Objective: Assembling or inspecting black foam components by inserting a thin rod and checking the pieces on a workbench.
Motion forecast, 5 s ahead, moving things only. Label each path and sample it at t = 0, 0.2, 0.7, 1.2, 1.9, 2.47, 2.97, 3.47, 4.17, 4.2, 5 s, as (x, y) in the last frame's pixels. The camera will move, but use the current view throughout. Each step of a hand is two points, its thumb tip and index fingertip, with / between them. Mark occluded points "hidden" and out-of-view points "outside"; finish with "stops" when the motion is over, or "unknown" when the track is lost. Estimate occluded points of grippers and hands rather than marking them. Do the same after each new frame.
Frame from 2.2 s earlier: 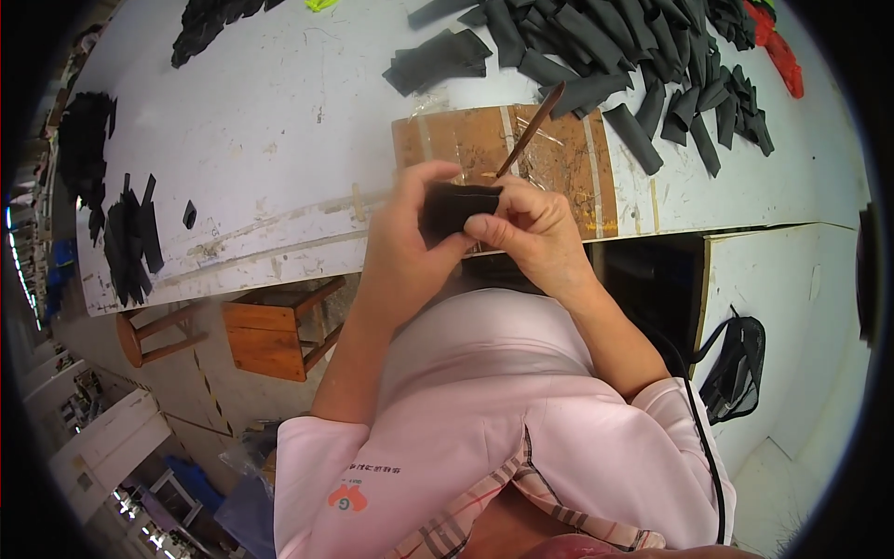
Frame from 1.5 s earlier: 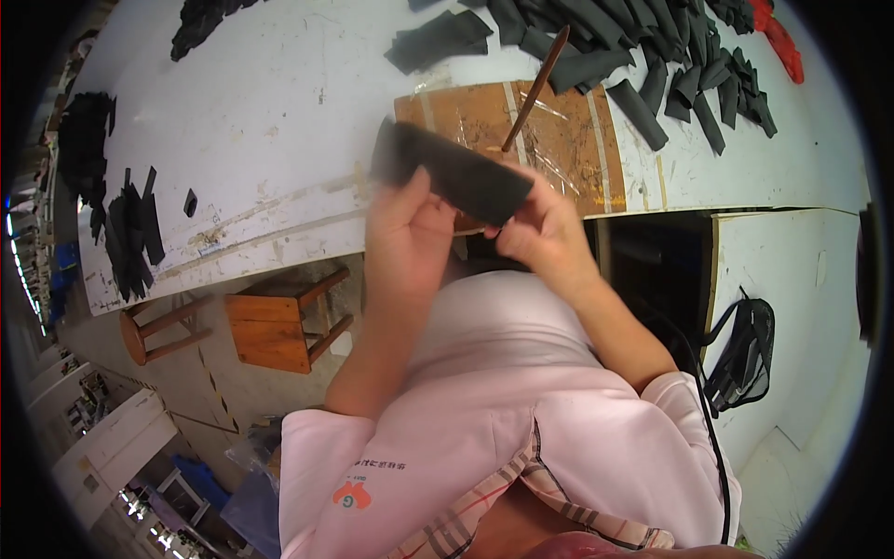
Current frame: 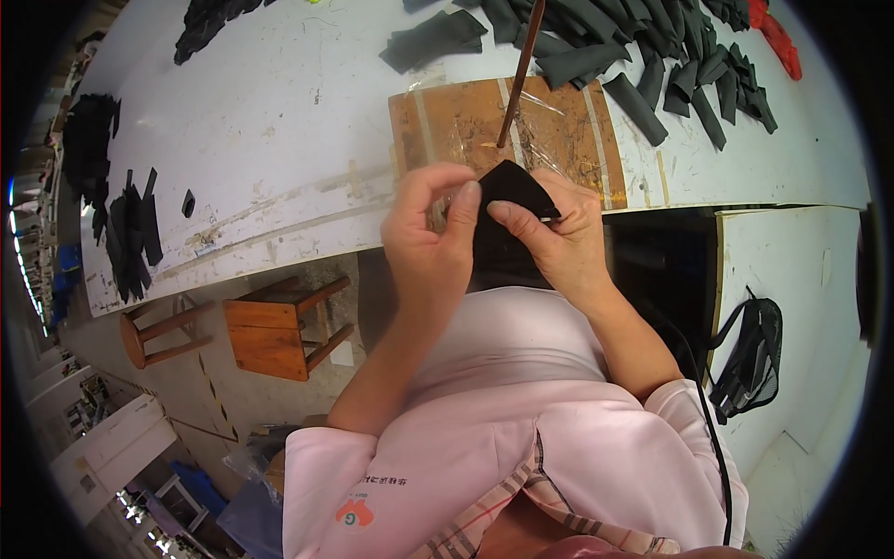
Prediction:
black foam sleeve: (514, 196) (513, 196) (513, 205) (490, 180) (489, 169) (513, 245) (536, 139) (508, 64) (572, 87) (556, 81) (513, 68)
left hand: (478, 192)/(471, 182) (469, 196)/(463, 187) (483, 204)/(484, 202) (483, 210)/(482, 203) (487, 213)/(478, 186) (501, 253)/(505, 207) (530, 130)/(530, 106) (470, 60)/(493, 38) (540, 86)/(527, 34) (543, 94)/(526, 43) (500, 72)/(493, 33)
right hand: (498, 212)/(504, 208) (509, 206)/(520, 200) (523, 227)/(529, 224) (508, 222)/(512, 209) (509, 211)/(506, 203) (525, 200)/(520, 214) (567, 109)/(567, 125) (526, 42)/(523, 72) (536, 39)/(524, 69) (527, 50)/(518, 77) (513, 67)/(510, 92)

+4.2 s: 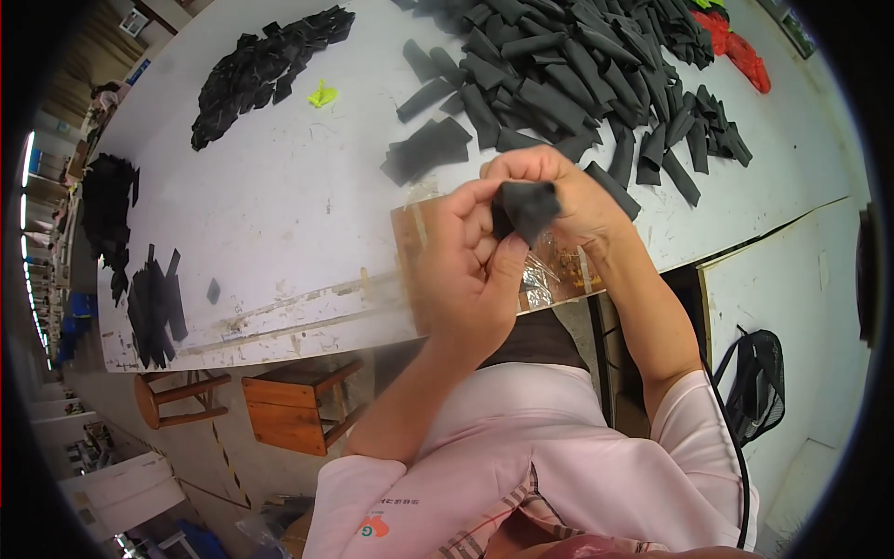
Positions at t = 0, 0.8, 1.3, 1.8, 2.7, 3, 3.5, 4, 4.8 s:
black foam sleeve: (527, 210) (494, 193) (486, 191) (513, 187) (457, 205) (474, 212) hidden hidden hidden
left hand: (516, 225)/(500, 181) (482, 203)/(475, 167) (481, 202)/(484, 187) (528, 196)/(521, 176) (413, 144)/(431, 136) (478, 198)/(476, 180) (407, 153)/(388, 143) (394, 263)/(389, 241) (386, 230)/(378, 225)
right hand: (502, 184)/(498, 204) (495, 190)/(495, 209) (498, 223)/(515, 218) (499, 226)/(516, 232) (489, 234)/(530, 238) (488, 240)/(493, 232) (610, 36)/(569, 67) (512, 296)/(516, 312) (470, 313)/(482, 325)

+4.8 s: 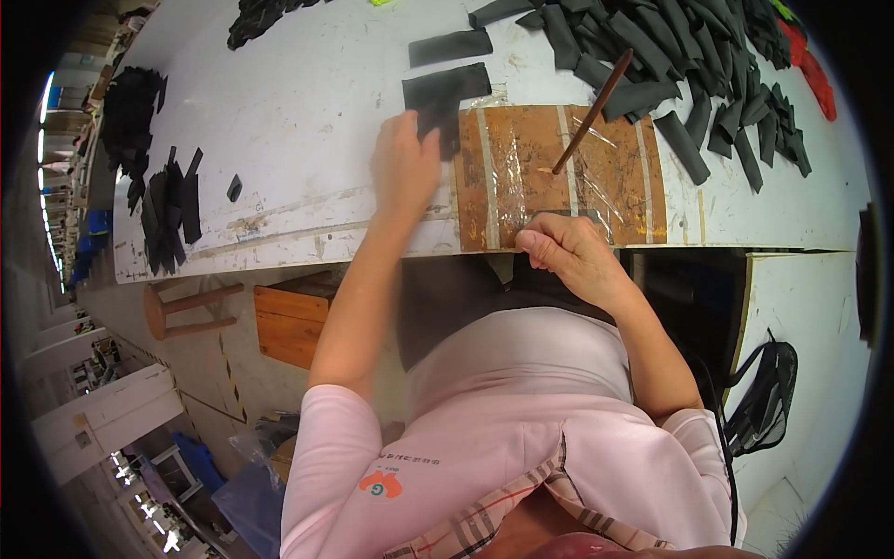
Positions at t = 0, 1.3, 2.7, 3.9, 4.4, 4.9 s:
black foam sleeve: (423, 119) (583, 196) (553, 228) (536, 191) (550, 242) (623, 195)
left hand: (434, 135)/(425, 129) (558, 272)/(542, 236) (536, 240)/(529, 217) (508, 241)/(507, 212) (539, 231)/(527, 213) (607, 134)/(630, 94)
right hand: (524, 236)/(532, 253) (587, 197)/(565, 207) (561, 238)/(567, 232) (547, 229)/(546, 245) (568, 228)/(568, 227) (684, 121)/(674, 160)

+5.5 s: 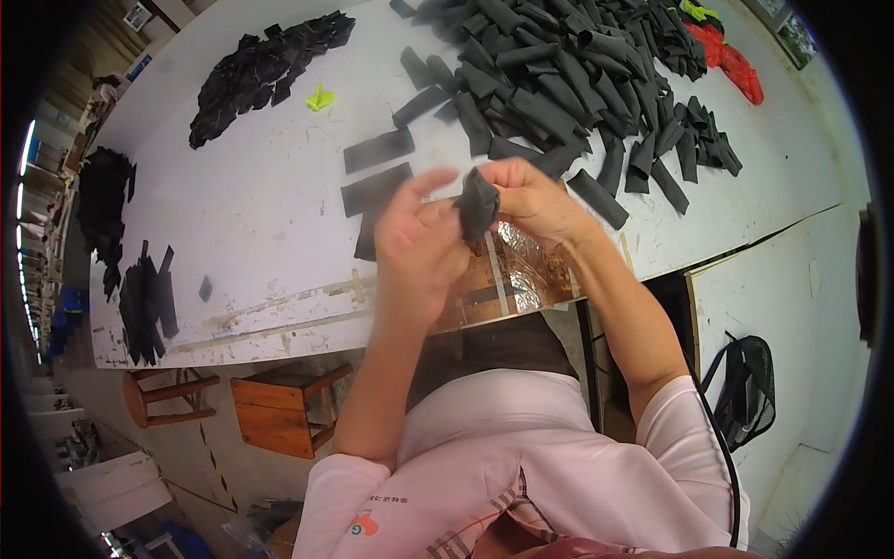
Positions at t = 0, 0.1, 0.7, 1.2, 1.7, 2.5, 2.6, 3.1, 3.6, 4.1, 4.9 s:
black foam sleeve: (478, 204) (470, 207) (467, 207) (427, 177) (495, 195) (460, 203) (466, 181) hidden hidden hidden hidden
black foam sleeve: (379, 150) (379, 150) (379, 150) (379, 150) (379, 150) (379, 150) (379, 150) (341, 155) (437, 347) (472, 356) (392, 274)
left hand: (449, 212)/(451, 177) (444, 214)/(449, 187) (451, 219)/(465, 194) (419, 202)/(426, 186) (506, 209)/(500, 203) (415, 188)/(434, 182) (386, 168)/(392, 153) (344, 168)/(343, 170) (400, 318)/(409, 300) (443, 352)/(448, 339) (418, 313)/(405, 299)
right hand: (474, 184)/(477, 208) (471, 191)/(472, 214) (478, 192)/(478, 217) (470, 221)/(499, 205) (485, 233)/(492, 245) (476, 230)/(481, 221) (492, 211)/(490, 201) (491, 277)/(491, 278) (447, 342)/(454, 329) (471, 354)/(477, 342) (449, 311)/(451, 304)

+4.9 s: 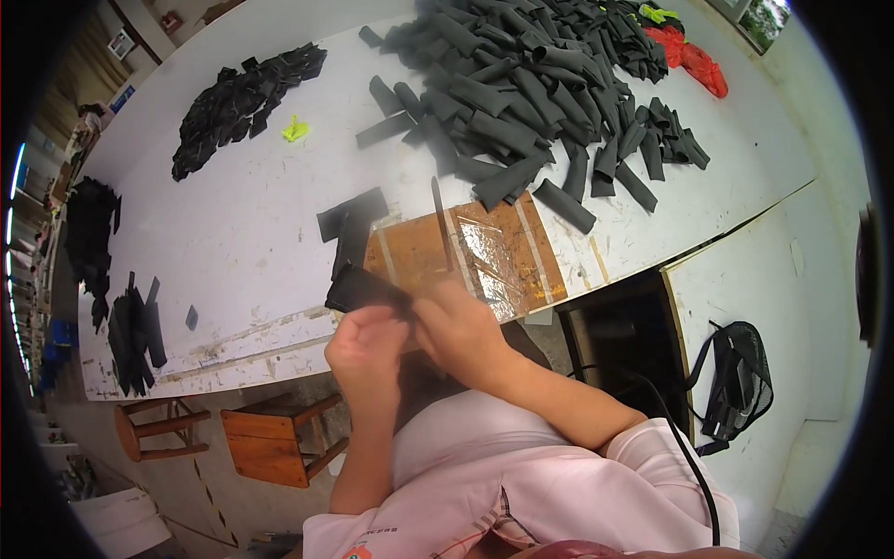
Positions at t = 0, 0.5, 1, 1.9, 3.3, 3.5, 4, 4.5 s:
black foam sleeve: (366, 291) (409, 284) (412, 334) (439, 397) (439, 207) (412, 199) (463, 194) (461, 208)
left hand: (393, 327)/(380, 313) (381, 329)/(376, 309) (432, 333)/(416, 280) (419, 396)/(473, 346) (422, 215)/(418, 193) (406, 214)/(406, 195) (477, 213)/(472, 215) (451, 192)/(453, 181)
right hand: (423, 323)/(424, 314) (413, 325)/(416, 332) (453, 318)/(459, 312) (464, 321)/(467, 325) (446, 209)/(451, 221) (444, 231)/(459, 214) (447, 250)/(449, 235) (447, 242)/(459, 243)

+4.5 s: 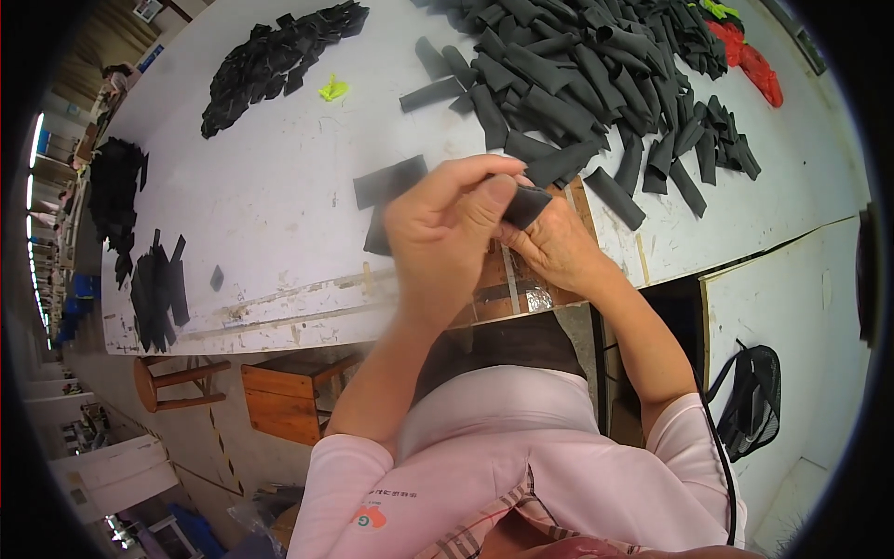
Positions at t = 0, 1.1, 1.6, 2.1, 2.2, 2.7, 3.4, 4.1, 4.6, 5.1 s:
black foam sleeve: (379, 232) (391, 231) (456, 291) (481, 345) (482, 343) (474, 271) (445, 259) (486, 261) (477, 186) (490, 208)
left hand: (511, 184)/(513, 170) (379, 215)/(363, 208) (432, 312)/(431, 299) (449, 310)/(460, 303) (448, 318)/(454, 314) (448, 300)/(446, 293) (437, 294)/(434, 278) (465, 273)/(448, 252) (443, 182)/(477, 144) (474, 209)/(474, 189)
right hand: (496, 228)/(507, 228) (519, 205)/(512, 218) (456, 291)/(470, 277) (479, 336)/(492, 324) (479, 326)/(484, 306) (475, 306)/(476, 291) (469, 289)/(471, 300) (502, 267)/(508, 263) (499, 173)/(508, 202) (493, 194)/(489, 217)

